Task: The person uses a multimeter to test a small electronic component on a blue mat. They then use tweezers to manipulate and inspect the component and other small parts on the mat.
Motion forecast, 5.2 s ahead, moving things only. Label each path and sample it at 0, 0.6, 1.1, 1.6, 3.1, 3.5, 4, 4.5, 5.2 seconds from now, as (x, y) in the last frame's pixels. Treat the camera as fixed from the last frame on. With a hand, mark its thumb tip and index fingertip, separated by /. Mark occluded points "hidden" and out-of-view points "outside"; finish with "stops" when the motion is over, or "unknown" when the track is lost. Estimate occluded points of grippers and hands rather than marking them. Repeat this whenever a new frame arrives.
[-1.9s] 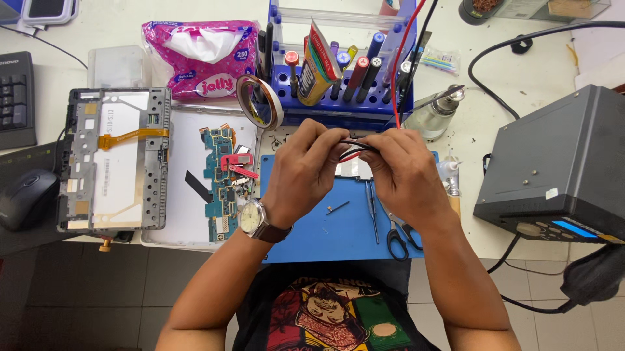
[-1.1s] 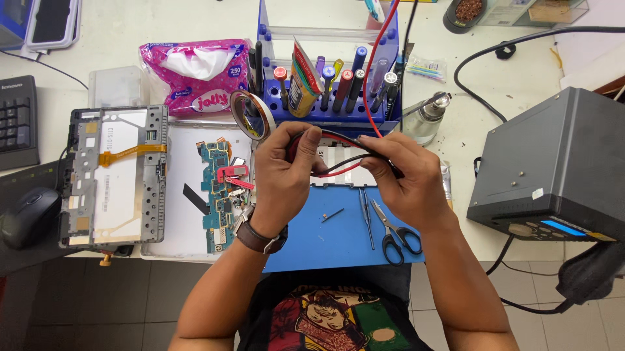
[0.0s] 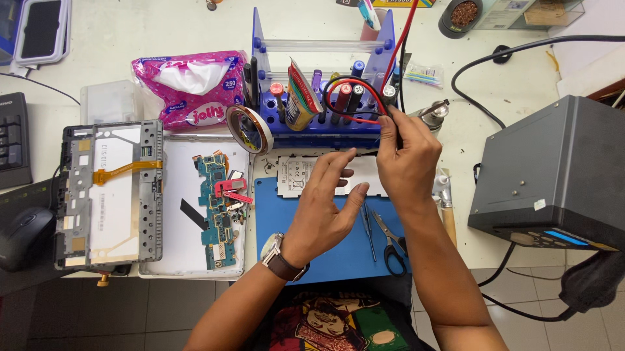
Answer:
red and black multimeter probe leads: (379, 105) (374, 107) (377, 126) (405, 150) stops
flat Samsung tablet battery: (350, 176) (350, 176) (350, 176) (331, 179) (329, 154) (335, 153) (342, 160) stops
left hand: (364, 185)/(357, 148) (368, 191)/(364, 158) (304, 178)/(305, 157) (289, 189)/(296, 173) (310, 193)/(300, 165) (311, 181)/(305, 154) (302, 181)/(304, 158) (305, 182)/(308, 159) (306, 200)/(309, 184)
right hand: (385, 113)/(387, 109) (378, 117)/(385, 121) (360, 144)/(382, 124) (343, 203)/(338, 171) (352, 142)/(349, 142) (352, 143)/(349, 144) (353, 143)/(351, 147) (352, 143)/(350, 144) (350, 148)/(350, 139)

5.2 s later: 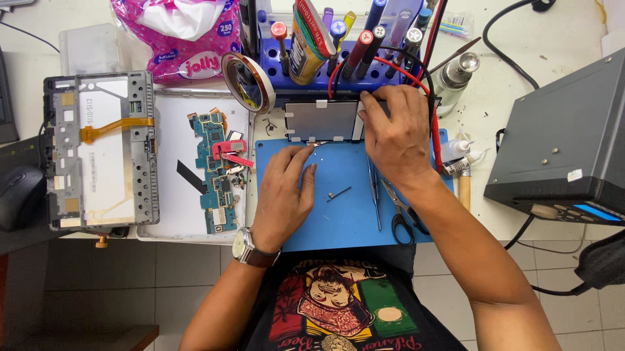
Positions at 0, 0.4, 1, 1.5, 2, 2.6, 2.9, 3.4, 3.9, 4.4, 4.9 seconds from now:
small thin flex strip component: (339, 194) (339, 194) (329, 183) (331, 187) (330, 186) (328, 178) (326, 177) (325, 177) (337, 172) (330, 174) (331, 175)
left hand: (312, 164)/(315, 147) (321, 190)/(329, 184) (316, 181)/(323, 181) (324, 179)/(330, 185) (322, 182)/(333, 186) (324, 180)/(331, 184) (322, 181)/(328, 183) (322, 180)/(328, 183) (338, 186)/(332, 164) (327, 180)/(326, 177) (325, 179)/(326, 176)
right hand: (362, 106)/(363, 95) (347, 179)/(345, 177) (340, 184)/(336, 184) (338, 191)/(330, 165) (335, 190)/(331, 169) (334, 176)/(332, 178) (331, 177)/(330, 181) (330, 178)/(329, 182) (344, 164)/(342, 172) (341, 175)/(341, 183) (343, 180)/(343, 187)

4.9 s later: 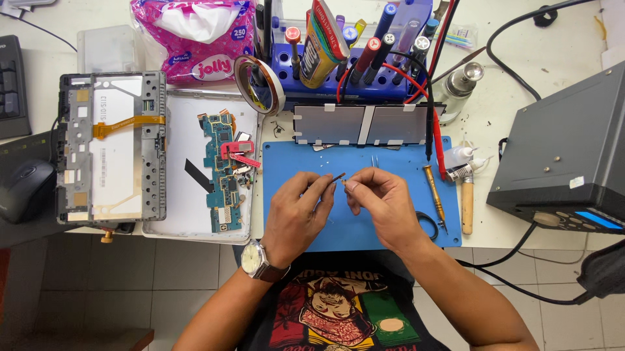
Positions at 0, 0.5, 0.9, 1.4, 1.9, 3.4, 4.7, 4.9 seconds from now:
small thin flex strip component: (337, 178) (332, 190) (330, 191) stops
metal tweezers: (375, 163) (375, 163) (375, 163) (375, 163) (375, 163) (367, 201) (356, 187) (376, 177)
left hand: (331, 182)/(332, 179) (323, 190)/(326, 189) (322, 192)/(325, 187) (318, 195)/(318, 194) (312, 191)/(318, 189) (305, 182)/(311, 172) (312, 182)/(315, 168) (310, 182)/(315, 168)
right hand: (349, 184)/(348, 190) (365, 170)/(368, 186) (358, 173)/(356, 178) (349, 191)/(338, 190) (350, 187)/(341, 189) (387, 186)/(372, 190) (339, 182)/(335, 177) (357, 170)/(358, 164)

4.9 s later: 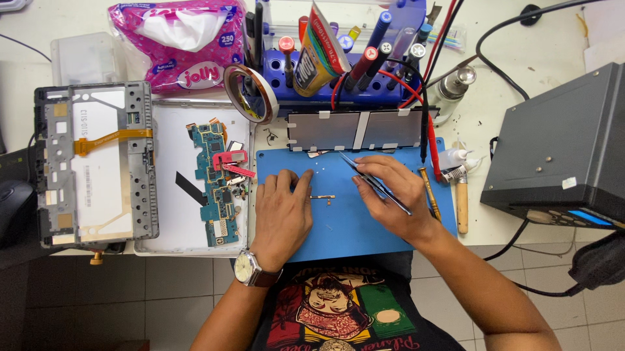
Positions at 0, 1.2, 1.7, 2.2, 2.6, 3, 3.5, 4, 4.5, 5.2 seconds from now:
metal tweezers: (376, 184) (366, 213) (374, 208) (369, 209) (371, 209) (361, 196) (355, 192) stops
black-handled scissors: (427, 224) (427, 224) (381, 197) (409, 193) (417, 200) stops
left hand: (307, 188)/(311, 173) (342, 205)/(344, 191) (354, 199)/(357, 196) (346, 196)/(350, 194) (327, 191)/(330, 174) (302, 193)/(310, 173) stops
right hand: (355, 176)/(356, 170) (339, 209)/(341, 198) (387, 204)/(382, 196) (384, 192)/(390, 175) (347, 200)/(347, 192) (340, 189)/(340, 184) (336, 186)/(335, 182) stops

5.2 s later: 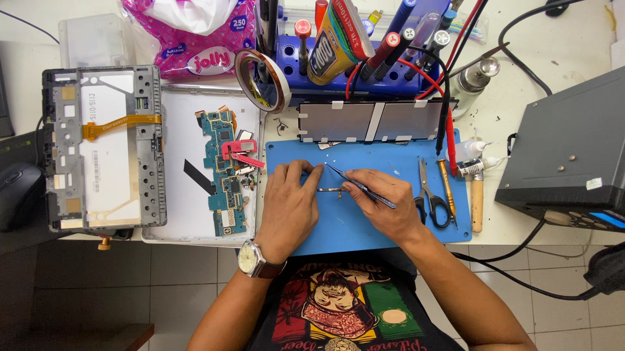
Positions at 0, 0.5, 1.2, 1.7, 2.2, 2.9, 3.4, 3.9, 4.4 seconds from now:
metal tweezers: (363, 187) (377, 176) (371, 159) (361, 164) (362, 164) (363, 164) (362, 165) stops
left hand: (308, 187)/(321, 168) (306, 187)/(321, 168) (316, 191)/(318, 175) (316, 197)/(318, 184) (322, 193)/(320, 187) (320, 191)/(319, 191) (321, 191)/(317, 186) (311, 196)/(314, 189) (314, 198)/(316, 190)
right hand: (344, 181)/(344, 175) (355, 173)/(355, 169) (359, 154)/(358, 164) (345, 165)/(345, 174) stops

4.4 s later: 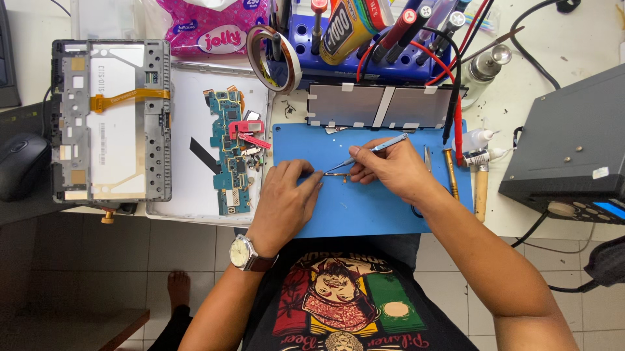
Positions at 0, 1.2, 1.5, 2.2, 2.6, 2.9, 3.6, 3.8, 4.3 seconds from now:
metal tweezers: (366, 153) (369, 157) (369, 160) (371, 167) (371, 169) stops
right hand: (350, 148)/(351, 161) (354, 153)/(353, 162) (355, 157)/(352, 162) (355, 169)/(354, 166) stops

